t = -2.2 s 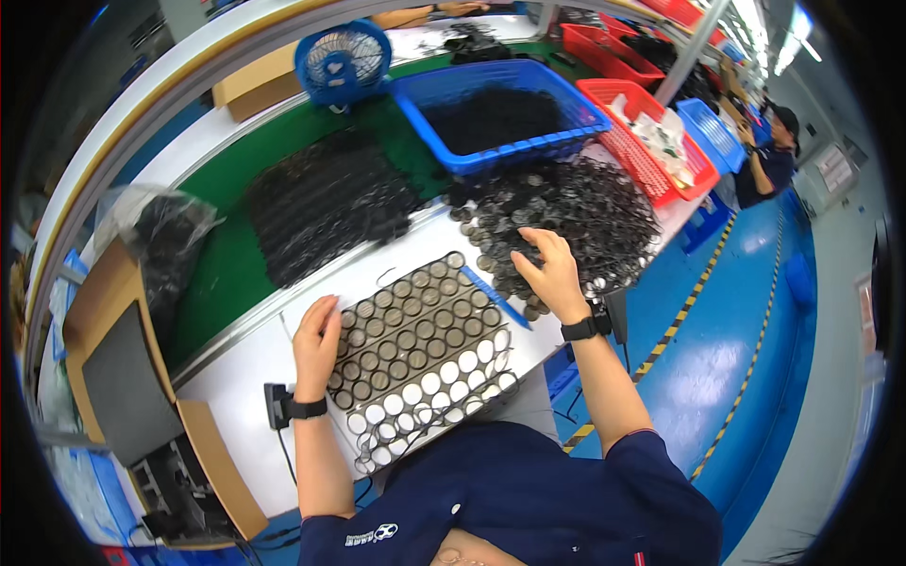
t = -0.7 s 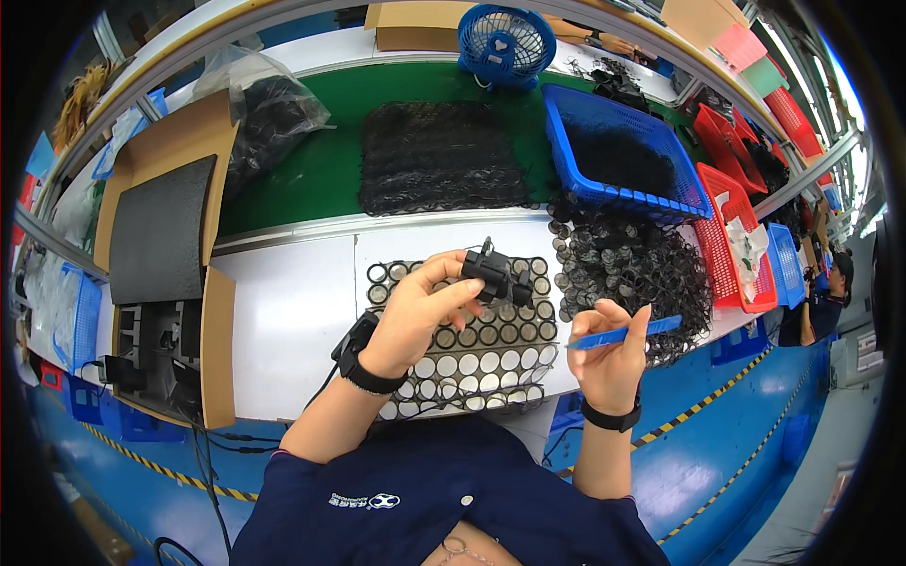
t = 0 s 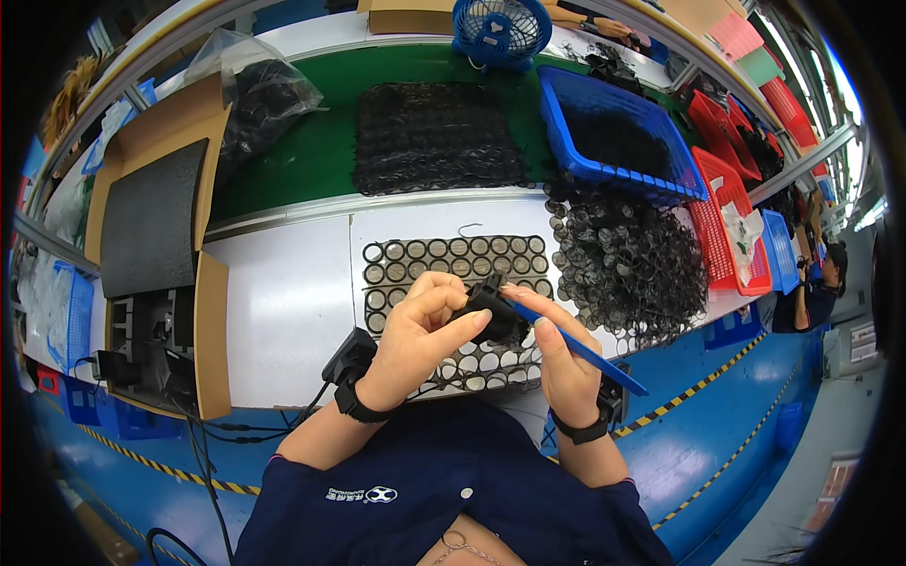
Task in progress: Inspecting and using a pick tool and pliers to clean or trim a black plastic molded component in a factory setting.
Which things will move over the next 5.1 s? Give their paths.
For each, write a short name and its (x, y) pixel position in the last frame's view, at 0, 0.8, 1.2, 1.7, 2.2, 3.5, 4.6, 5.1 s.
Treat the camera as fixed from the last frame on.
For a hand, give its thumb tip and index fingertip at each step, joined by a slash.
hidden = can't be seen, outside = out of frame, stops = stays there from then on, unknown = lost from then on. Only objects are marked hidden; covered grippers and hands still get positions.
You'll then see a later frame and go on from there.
black plastic molded component: (491, 311) (483, 311) (485, 312) (485, 302) (485, 307) (484, 304) (479, 294) (483, 297)
blue tweezer-like pick tool: (576, 347) (570, 363) (547, 396) (620, 354) (573, 351) (582, 358) (558, 367) (522, 403)
left hand: (485, 322)/(477, 321) (476, 329)/(469, 327) (481, 337)/(470, 334) (467, 318)/(457, 320) (467, 320)/(471, 319) (452, 304)/(475, 300) (462, 318)/(474, 292) (471, 333)/(472, 315)
right hand: (538, 325)/(518, 297) (523, 339)/(513, 307) (520, 328)/(523, 305) (583, 319)/(579, 295) (526, 321)/(516, 293) (537, 322)/(531, 293) (502, 333)/(505, 307) (489, 343)/(491, 317)

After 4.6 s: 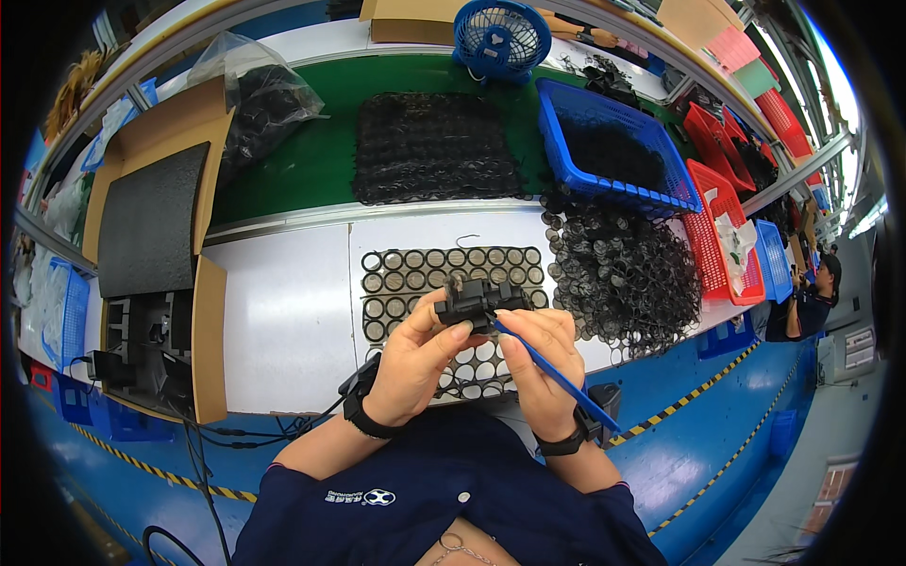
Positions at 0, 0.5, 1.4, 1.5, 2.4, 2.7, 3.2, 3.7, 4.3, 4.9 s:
black plastic molded component: (478, 304) (483, 307) (476, 306) (482, 306) (469, 295) (508, 323) (485, 332) (483, 337) stops
blue tweezer-like pick tool: (555, 375) (520, 410) (616, 337) (608, 322) (639, 301) (567, 352) (560, 360) (562, 375) (558, 384) (633, 304)
left hand: (461, 327)/(473, 302) (469, 342)/(471, 325) (459, 330)/(469, 304) (464, 329)/(471, 305) (432, 302)/(457, 293) (477, 324)/(495, 290) (476, 341)/(479, 306) (478, 344)/(470, 318) (483, 348)/(469, 322) (474, 346)/(462, 320)
right hand: (500, 342)/(503, 317) (487, 352)/(490, 327) (602, 319)/(573, 296) (609, 306)/(580, 289) (612, 264)/(611, 254) (544, 302)/(539, 274) (512, 315)/(515, 284) (510, 348)/(506, 322) (503, 350)/(495, 324) (619, 266)/(625, 251)

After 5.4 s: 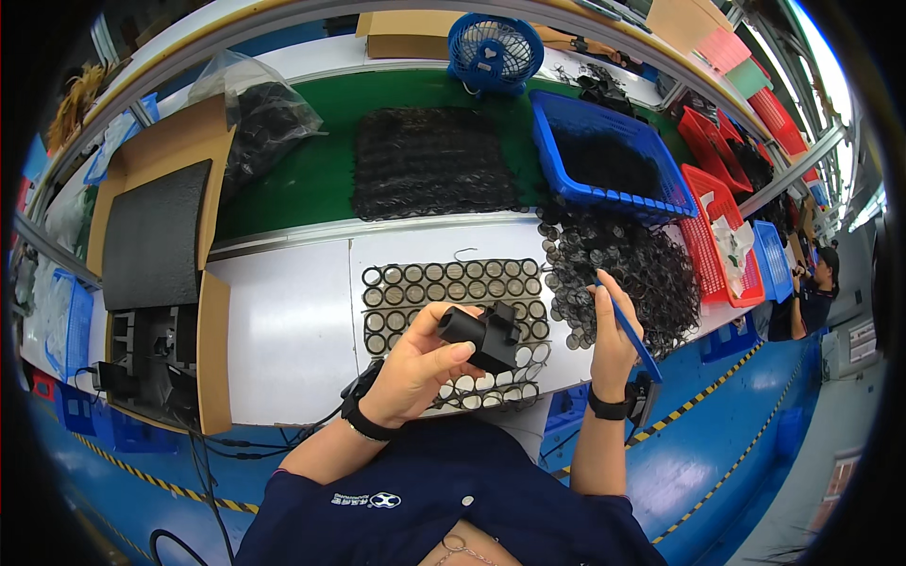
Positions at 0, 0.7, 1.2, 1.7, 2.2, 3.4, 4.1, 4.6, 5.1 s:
black plastic molded component: (480, 337) (471, 332) (469, 334) (470, 339) (473, 340) (468, 343) (465, 337) (463, 326) (468, 322)
blue tweezer-like pick tool: (631, 334) (567, 394) (552, 397) (531, 417) (541, 406) (565, 380) (563, 372) (600, 363) (578, 323)
left hand: (466, 347)/(469, 316) (475, 366)/(462, 320) (475, 367)/(459, 326) (478, 366)/(465, 333) (482, 372)/(463, 337) (463, 350)/(461, 322) (468, 353)/(460, 320) (444, 323)/(463, 306) (449, 317)/(467, 297)
right hand: (602, 293)/(600, 276) (515, 360)/(511, 337) (499, 365)/(500, 341) (493, 363)/(493, 342) (513, 351)/(517, 329) (515, 354)/(508, 330) (542, 315)/(544, 297) (567, 316)/(568, 297) (563, 312)/(542, 292)

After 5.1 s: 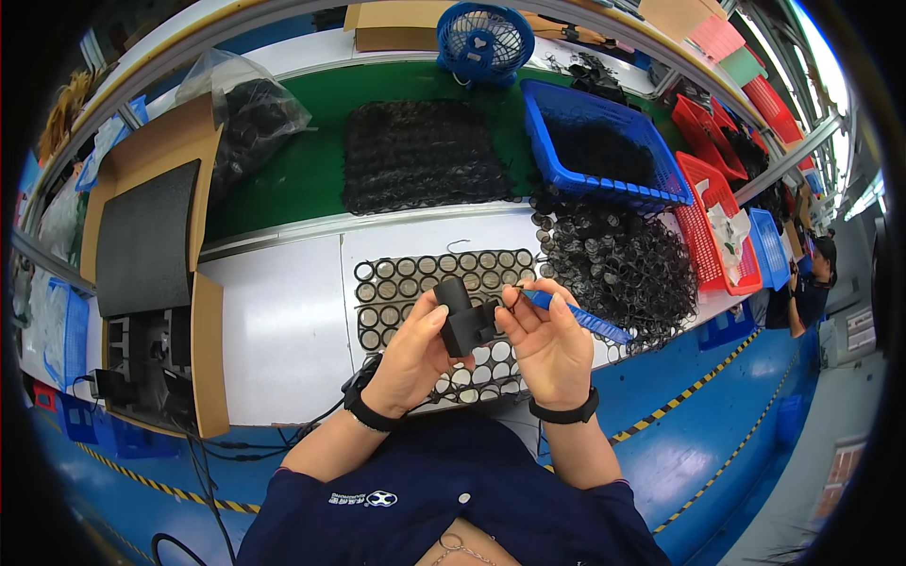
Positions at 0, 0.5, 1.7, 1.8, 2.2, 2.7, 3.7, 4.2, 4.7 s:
black plastic molded component: (463, 316) (456, 311) (447, 323) (447, 322) (452, 324) (451, 324) (465, 342) (458, 324) (465, 323)
blue tweezer-like pick tool: (575, 314) (538, 396) (589, 360) (587, 363) (577, 365) (569, 362) (576, 344) (578, 356) (565, 362)
left hand: (443, 311)/(461, 290) (446, 314)/(472, 291) (458, 359)/(439, 314) (456, 355)/(437, 315) (459, 353)/(447, 322) (454, 349)/(451, 322) (472, 371)/(457, 336) (465, 356)/(452, 317) (465, 348)/(466, 319)
right hand: (560, 303)/(537, 283) (518, 329)/(522, 307) (544, 342)/(532, 322) (541, 346)/(529, 325) (526, 354)/(515, 334) (517, 353)/(505, 336) (561, 284)/(569, 263) (532, 328)/(524, 306) (516, 337)/(505, 315)

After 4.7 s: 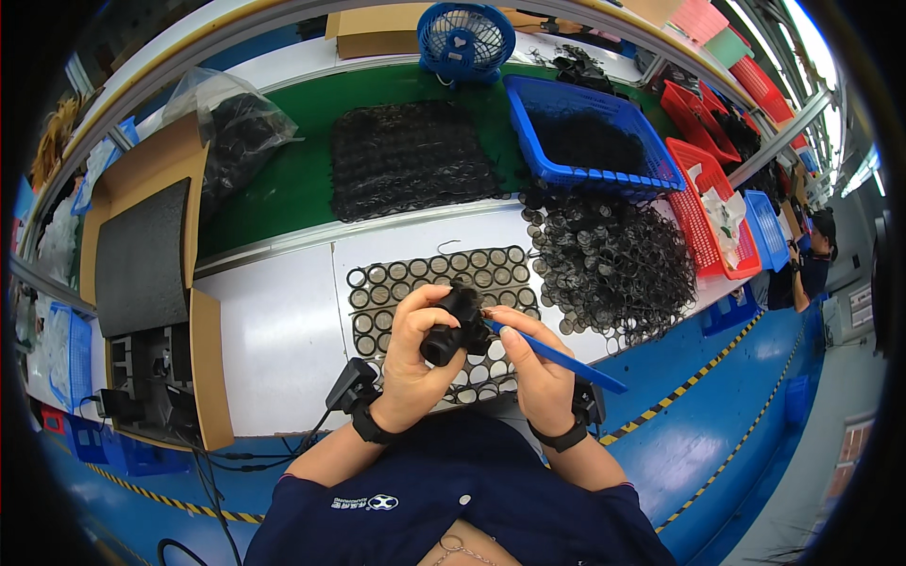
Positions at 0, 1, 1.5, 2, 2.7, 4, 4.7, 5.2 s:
black plastic molded component: (456, 324) (455, 326) (455, 328) (459, 336) (459, 327) (454, 321) (439, 324) (438, 328)
blue tweezer-like pick tool: (558, 358) (554, 362) (550, 366) (540, 362) (593, 326) (562, 354) (568, 360) (558, 369)
left hand: (458, 349)/(455, 321) (459, 347)/(456, 324) (455, 349)/(455, 329) (464, 356)/(459, 336) (462, 354)/(459, 328) (428, 332)/(446, 281) (406, 315)/(427, 272) (411, 322)/(436, 278)
right hand: (507, 336)/(495, 315) (503, 338)/(494, 313) (500, 339)/(493, 316) (522, 306)/(528, 287) (554, 298)/(548, 281) (515, 331)/(501, 308) (510, 344)/(495, 322) (499, 349)/(489, 327)

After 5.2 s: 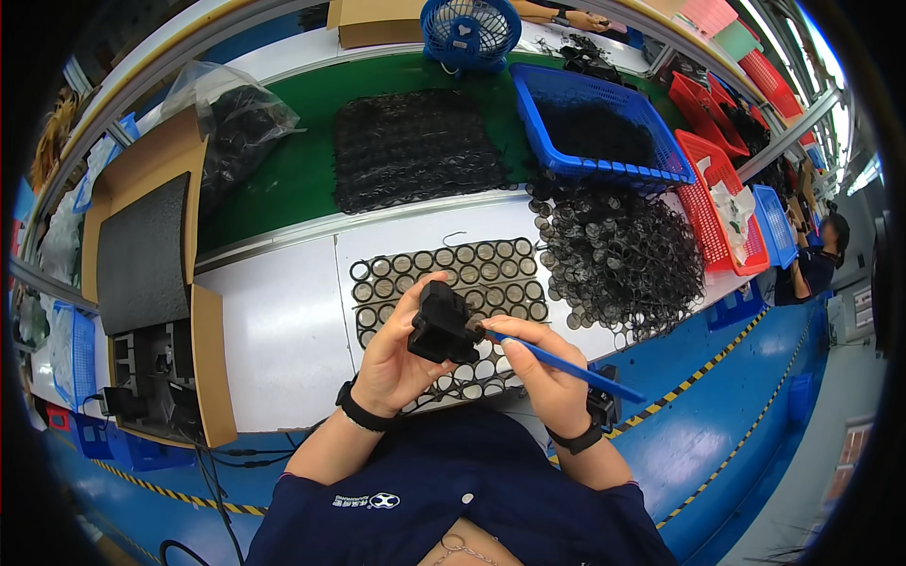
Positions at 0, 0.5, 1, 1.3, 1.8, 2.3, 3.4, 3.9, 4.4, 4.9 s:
black plastic molded component: (443, 324) (452, 306) (451, 308) (446, 307) (446, 308) (447, 310) (461, 319) (460, 320) (461, 324) (454, 315)
blue tweezer-like pick tool: (566, 368) (572, 361) (563, 367) (567, 346) (563, 352) (560, 358) (580, 343) (572, 358) (550, 386) (633, 304)
left hand: (415, 318)/(441, 273) (419, 302)/(437, 264) (450, 314)/(455, 290) (448, 311)/(446, 287) (454, 318)/(437, 284) (458, 325)/(438, 286) (475, 342)/(467, 287) (474, 348)/(467, 287) (479, 354)/(470, 291) (471, 343)/(461, 286)
right hand: (506, 347)/(496, 324) (518, 328)/(513, 307) (510, 327)/(511, 305) (508, 331)/(499, 310) (504, 333)/(492, 311) (500, 339)/(492, 317) (523, 337)/(509, 319) (508, 345)/(498, 326) (503, 345)/(500, 327) (608, 278)/(609, 262)

